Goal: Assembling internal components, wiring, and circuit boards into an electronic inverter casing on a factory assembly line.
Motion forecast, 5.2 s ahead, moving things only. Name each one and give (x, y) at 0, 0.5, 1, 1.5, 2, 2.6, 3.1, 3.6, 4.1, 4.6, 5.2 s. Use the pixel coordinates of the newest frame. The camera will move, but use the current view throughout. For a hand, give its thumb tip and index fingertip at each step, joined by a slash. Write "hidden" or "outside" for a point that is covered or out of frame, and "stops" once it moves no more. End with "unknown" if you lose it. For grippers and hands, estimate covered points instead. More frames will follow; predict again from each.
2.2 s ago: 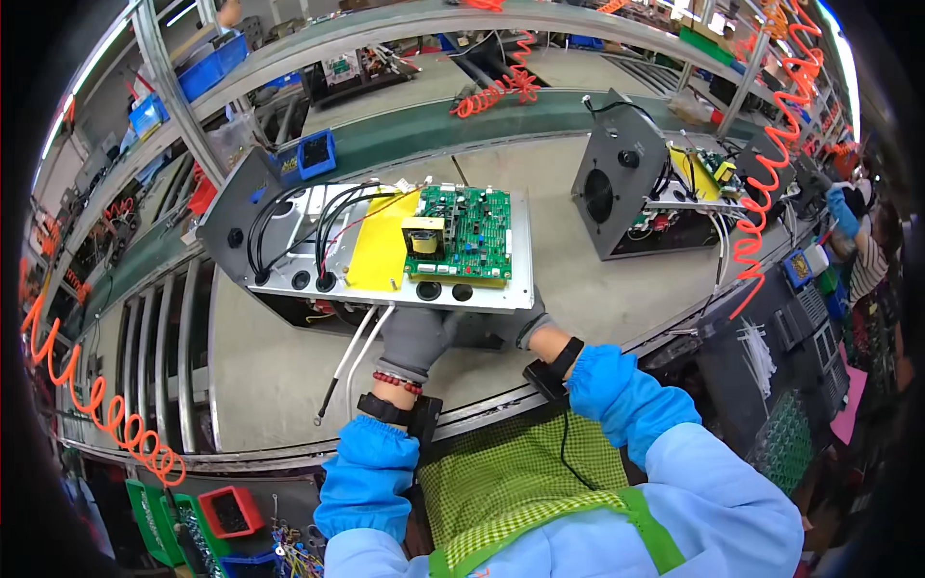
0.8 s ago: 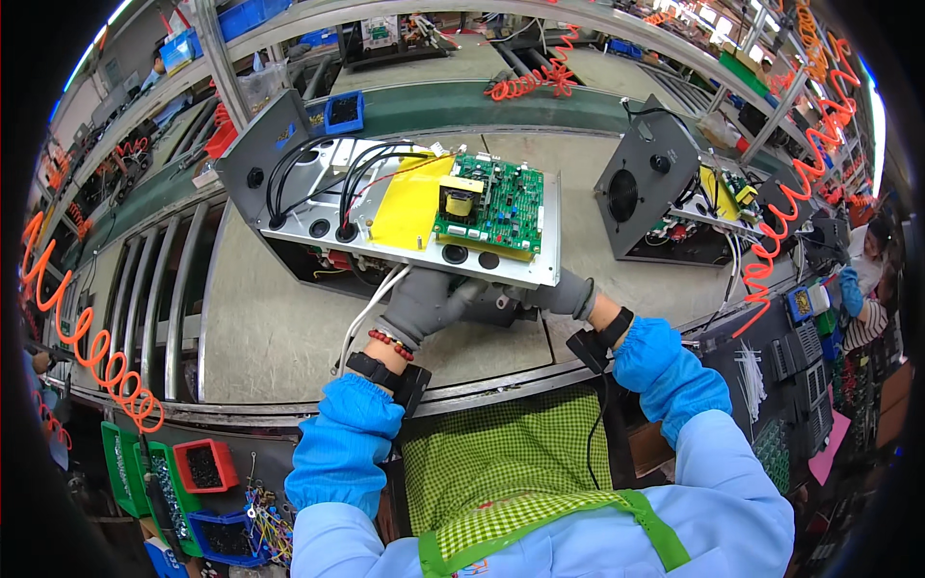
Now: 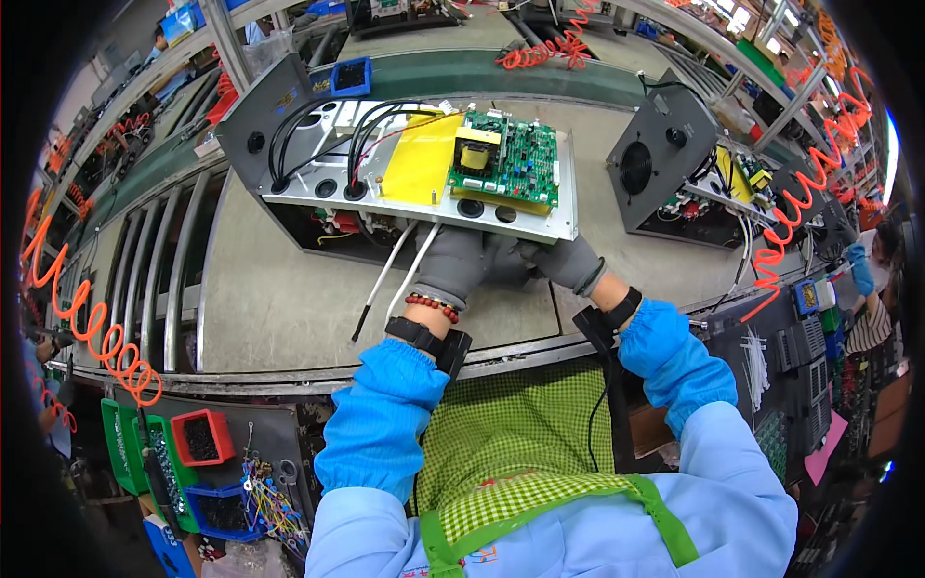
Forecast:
red and black wire with white connector: hidden hidden hidden hidden hidden hidden hidden hidden outside hidden (505, 483)
left hand: (497, 238)/(474, 229) (498, 303)/(479, 248) (204, 548)/(175, 516) (182, 475)/(179, 467) (174, 470)/(176, 467) unknown
right hand: (520, 253)/(517, 240) (530, 248)/(512, 221) (527, 236)/(518, 222) (528, 242)/(525, 229) (537, 232)/(530, 217) (527, 229)/(517, 211) (518, 232)/(516, 217) (524, 236)/(518, 220) (527, 232)/(524, 219) (601, 264)/(591, 242) (494, 453)/(479, 446)

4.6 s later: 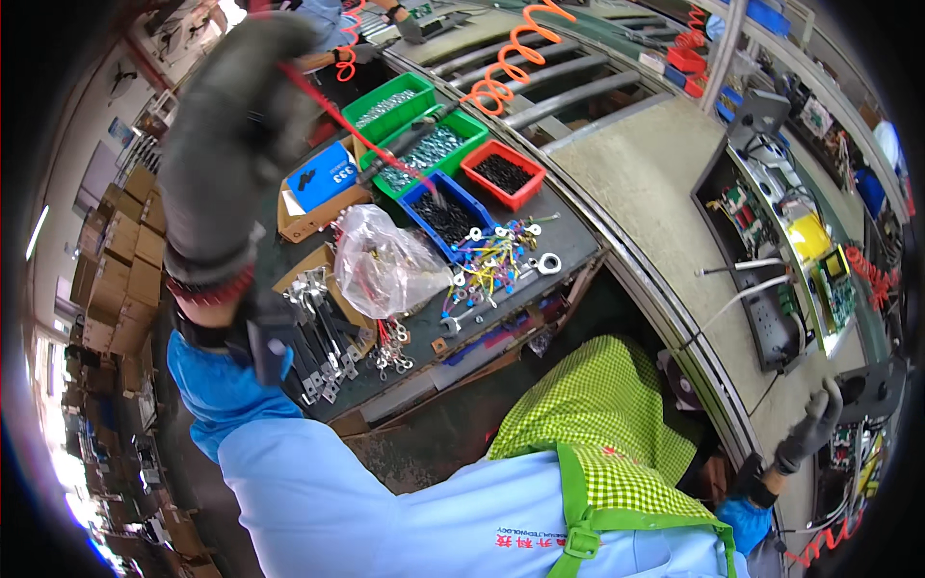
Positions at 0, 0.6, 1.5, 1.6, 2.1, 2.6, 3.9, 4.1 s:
red and black wire with white connector: (340, 118) (713, 422) (830, 512) (827, 504) (760, 453) (797, 475) (802, 460) (809, 476)
yellow lead with blue capacitor: hidden hidden hidden hidden (747, 411) (787, 417) (756, 375) (751, 384)
left hand: (275, 75)/(321, 50) (672, 394)/(679, 373) (518, 197)/(513, 191) (540, 171)/(537, 167) (738, 415)/(751, 412) (768, 409)/(775, 399) (770, 390)/(773, 390) (761, 393)/(765, 393)
right hand: (819, 392)/(824, 378) (715, 405)/(707, 394) (842, 494)/(841, 477) (830, 480)/(831, 462) (762, 419)/(753, 397) (802, 438)/(799, 427) (842, 462)/(832, 428) (856, 479)/(860, 436)

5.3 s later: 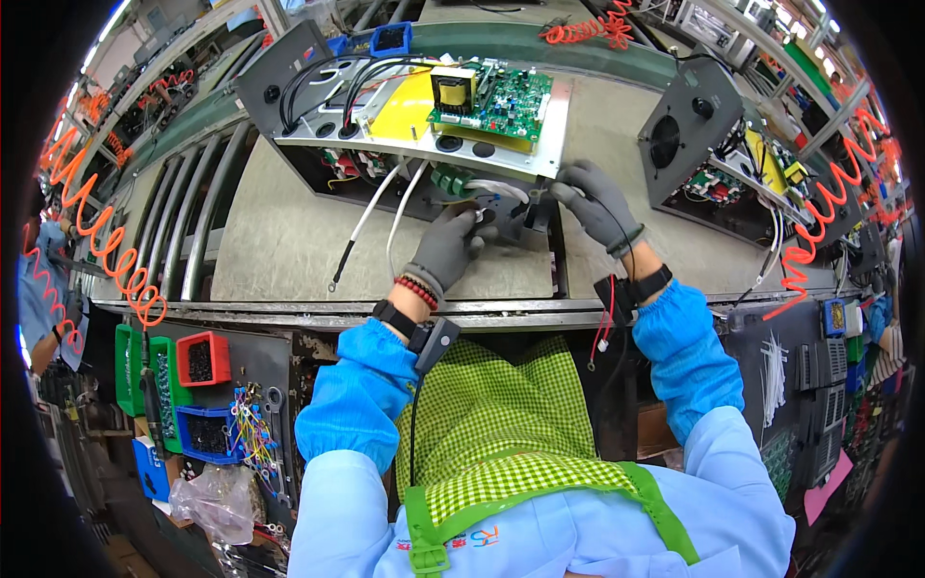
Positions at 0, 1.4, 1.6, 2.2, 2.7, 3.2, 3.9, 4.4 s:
red and black wire with white connector: (624, 275) (579, 262) (581, 262) (582, 274) (574, 269) (579, 268) (581, 263) (579, 260)
yellow lead with blue capacitor: hidden (461, 218) (476, 222) (490, 234) (508, 230) (515, 231) (518, 230) (524, 230)
left hand: (468, 213)/(478, 204) (491, 212)/(498, 203) (494, 218)/(500, 208) (502, 227)/(504, 214) (506, 226)/(511, 210) (503, 225)/(503, 209) (518, 223)/(520, 210) (526, 221)/(534, 204)
right hand: (560, 190)/(559, 182) (519, 212)/(514, 190) (518, 212)/(515, 187) (529, 231)/(524, 210) (527, 214)/(527, 198) (527, 211)/(527, 197) (533, 212)/(529, 179) (528, 211)/(525, 198)

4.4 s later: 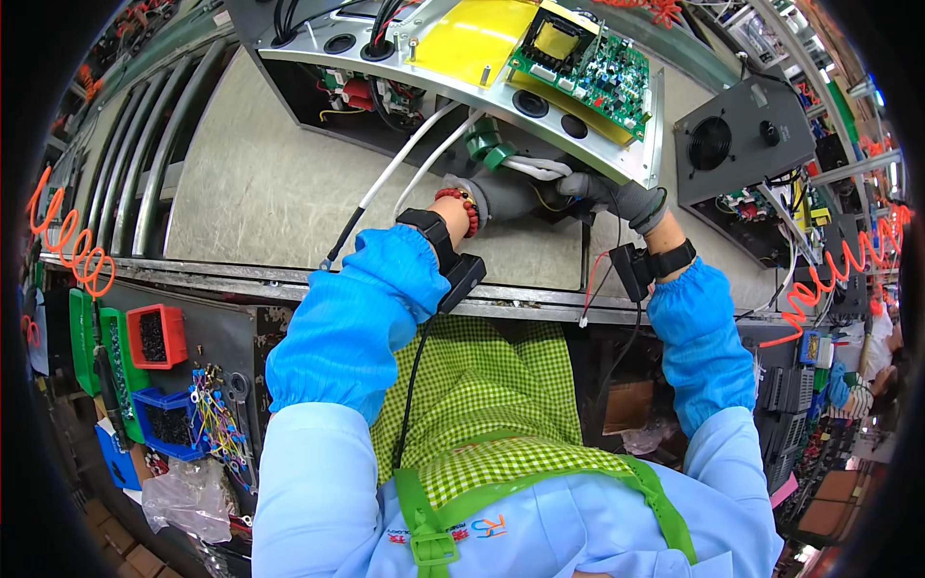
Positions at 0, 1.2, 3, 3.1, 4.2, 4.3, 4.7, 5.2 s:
red and black wire with white connector: (610, 254) (605, 267) (604, 264) (602, 264) (631, 283) stops
yellow lead with blue capacitor: (552, 207) (566, 214) (562, 218) (562, 217) hidden hidden (568, 226) (568, 226)
pneumatic angle screwdriver: (107, 379) (107, 379) (107, 379) (107, 379) (96, 393) (105, 382) (84, 365) (73, 377)
left hand: (557, 196)/(567, 178) (561, 209)/(566, 182) (568, 206)/(569, 183) (570, 206)/(572, 183) (100, 356)/(98, 352) (103, 373)/(98, 376) (97, 393)/(88, 384) (148, 488)/(113, 432)
right hand: (565, 188)/(559, 169) (587, 183)/(584, 168) (586, 176)/(586, 155) (587, 176)/(586, 155) (641, 216)/(641, 181) (660, 226)/(662, 192) (706, 293)/(716, 258) outside/(89, 465)

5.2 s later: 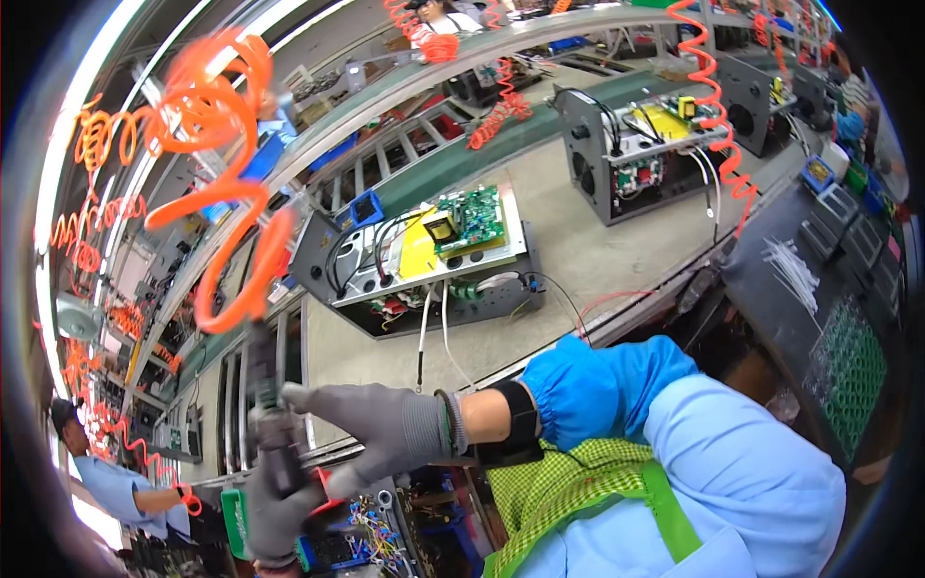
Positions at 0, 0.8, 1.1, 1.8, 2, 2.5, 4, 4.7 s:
pneumatic angle screwdriver: (275, 433) (490, 387) (489, 369) (493, 360) stops
left hand: (310, 489)/(295, 461) (473, 361)/(511, 357) (463, 349)/(496, 341) (491, 346)/(504, 334) (498, 345)/(511, 332) (501, 344)/(513, 332) (506, 342)/(506, 357) (504, 343)/(511, 350)
right hand: (339, 478)/(301, 400) (537, 352)/(542, 326) (534, 310)/(553, 261) (532, 286)/(539, 277) (533, 284)/(537, 274) (531, 280)/(536, 278) (522, 285)/(519, 276) (520, 286)/(519, 275)

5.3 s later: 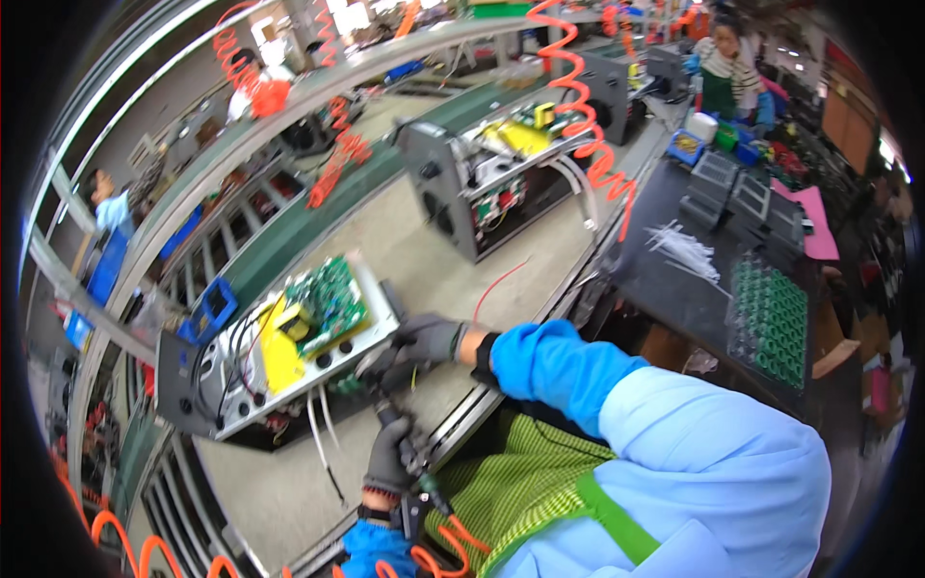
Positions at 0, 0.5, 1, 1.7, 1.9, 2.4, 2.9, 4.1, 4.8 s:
grey inverter chassis with circuit board: (282, 364) (282, 364) (282, 364) (282, 364) (282, 364) (292, 348) (292, 344) (291, 358) (280, 384)
pneumatic angle screwdriver: (405, 445) (385, 576) outside outside stops
left hand: (403, 422)/(411, 424) (394, 574)/(397, 561) outside outside/(295, 576) (322, 421)/(282, 392) (302, 370)/(293, 351) (304, 369)/(291, 350) (370, 396)/(358, 392) (260, 433)/(256, 409)
right hand: (399, 359)/(395, 346) (404, 346)/(397, 333) (408, 336)/(398, 316) (369, 364)/(365, 337) (361, 364)/(363, 348) (372, 338)/(368, 320) (400, 334)/(391, 315) (415, 327)/(408, 321) (449, 488)/(433, 505)

